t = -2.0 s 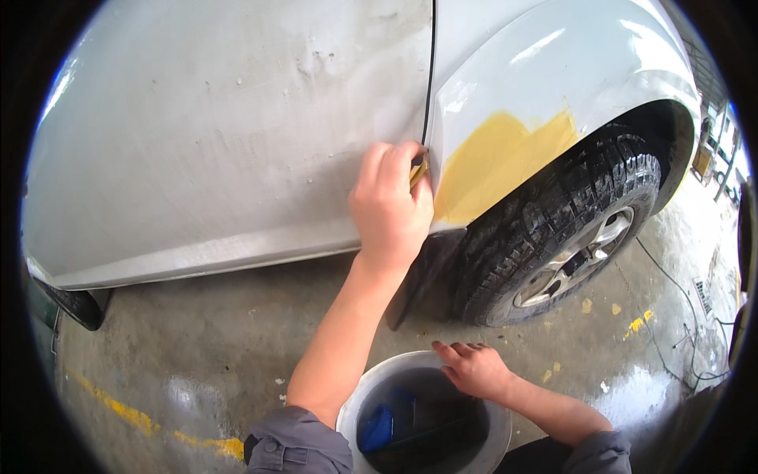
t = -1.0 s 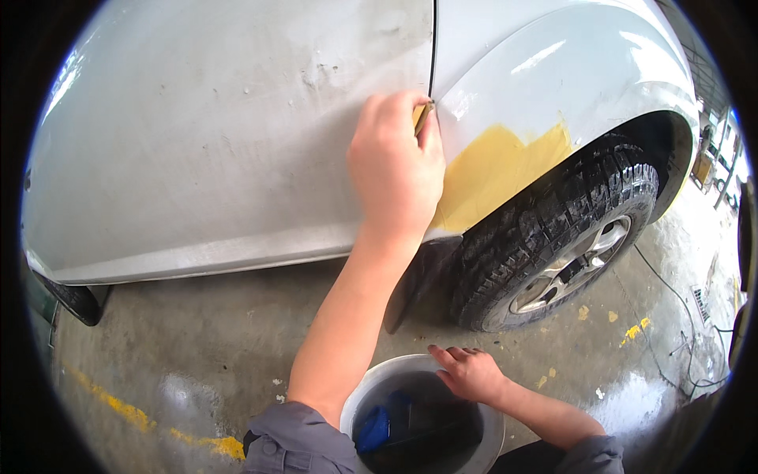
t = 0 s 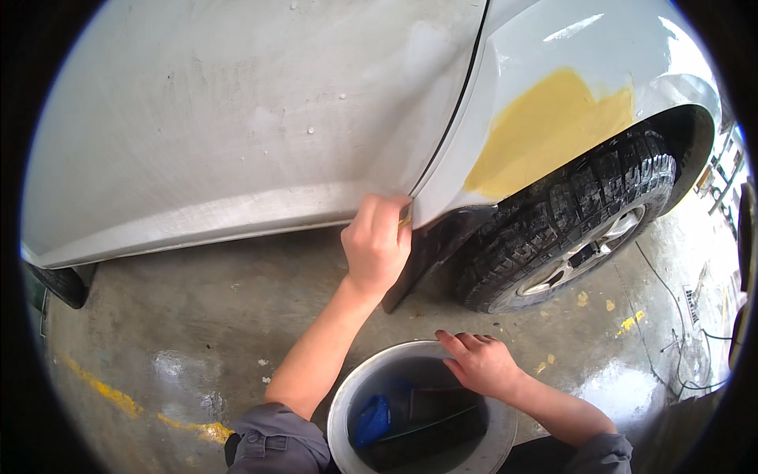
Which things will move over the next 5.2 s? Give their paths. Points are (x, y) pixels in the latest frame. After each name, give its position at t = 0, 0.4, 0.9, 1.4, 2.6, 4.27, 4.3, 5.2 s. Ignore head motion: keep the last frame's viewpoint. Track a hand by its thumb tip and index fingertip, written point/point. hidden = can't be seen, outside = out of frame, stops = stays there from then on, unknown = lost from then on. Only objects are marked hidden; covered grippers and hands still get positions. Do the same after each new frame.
folded black and yellow sandpaper: (405, 217) (411, 207) (429, 181) (400, 235) (339, 321) (427, 240) stops
left hand: (405, 203)/(406, 200) (408, 198)/(411, 193) (425, 172)/(428, 164) (385, 234)/(392, 228) (353, 286)/(343, 279) (409, 220)/(417, 225) stops
right hand: (450, 362)/(444, 334) (450, 363)/(443, 336) (453, 361)/(446, 333) (419, 399)/(419, 391) (401, 276)/(383, 250) (431, 264)/(425, 206) (431, 266)/(424, 206) (434, 256)/(423, 206)

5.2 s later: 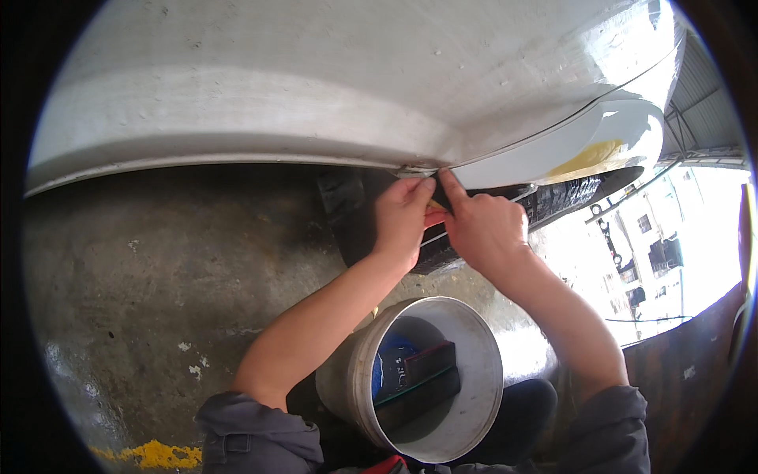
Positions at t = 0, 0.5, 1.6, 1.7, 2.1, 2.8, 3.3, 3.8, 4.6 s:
folded black and yellow sandpaper: (441, 198) (424, 200) (371, 243) (361, 245) (367, 261) (473, 324) (479, 298) (463, 285) (473, 283)
blue cloth: (386, 363) (386, 363) (386, 363) (386, 363) (386, 363) (386, 363) (377, 304) (398, 263) (408, 262)
left hand: (428, 179)/(428, 184) (419, 182)/(420, 187) (363, 202)/(375, 212) (356, 202)/(367, 213) (374, 214)/(382, 229) (486, 309)/(480, 282) (392, 222)/(386, 228) (391, 168)/(387, 168) (387, 168)/(378, 167)
right hand: (452, 216)/(445, 168) (442, 215)/(437, 173) (415, 339)/(416, 323) (405, 384)/(404, 379) (350, 375)/(359, 367) (471, 332)/(457, 318) (485, 301)/(474, 283) (468, 289)/(465, 274) (475, 289)/(475, 276)

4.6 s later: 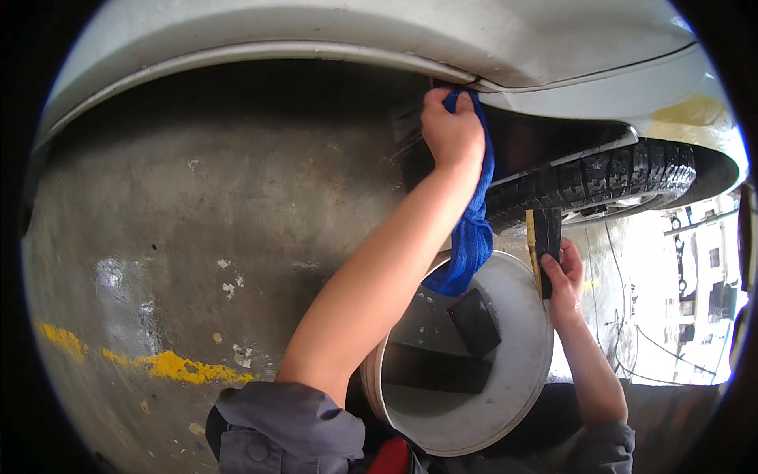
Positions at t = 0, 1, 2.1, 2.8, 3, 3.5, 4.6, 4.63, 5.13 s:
blue cloth: (475, 207) (466, 206) (472, 199) (502, 193) (486, 195) (496, 194) (498, 252) (494, 261) (487, 338)
left hand: (463, 96)/(453, 95) (451, 92)/(440, 95) (454, 87)/(455, 89) (465, 87)/(485, 89) (457, 83)/(473, 84) (464, 84)/(479, 86) (533, 295)/(531, 283) (528, 314)/(526, 304) (399, 380)/(392, 376)
right hand: (545, 258)/(548, 243) (542, 255)/(545, 239) (539, 259)/(543, 242) (539, 260)/(542, 242) (538, 258)/(540, 242) (537, 255)/(540, 240) (548, 259)/(557, 242) (550, 259)/(560, 242) (550, 269)/(561, 255)

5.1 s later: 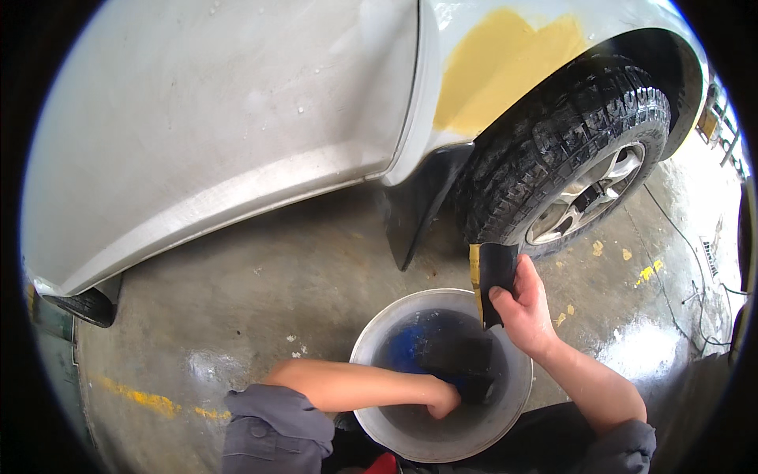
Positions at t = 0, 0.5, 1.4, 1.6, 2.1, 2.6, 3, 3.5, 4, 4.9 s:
folded black and yellow sandpaper: (494, 281) (522, 266) (427, 344) (418, 356) (448, 300) (461, 288) (465, 274) (475, 272) (378, 223) (382, 204)
left hand: (435, 413)/(430, 411) (397, 153)/(386, 148) (356, 277)/(361, 268) (397, 393)/(395, 384) (442, 330)/(446, 322) (428, 296)/(444, 305) (425, 413)/(414, 409) (357, 235)/(365, 216) (370, 197)/(371, 196) (367, 210)/(373, 175)
right hand: (492, 289)/(499, 274) (519, 274)/(524, 251) (445, 348)/(434, 331) (431, 362)/(429, 352) (462, 306)/(455, 286) (450, 306)/(457, 274) (463, 285)/(464, 284) (469, 271)/(464, 267) (382, 203)/(376, 206) (383, 194)/(376, 195)

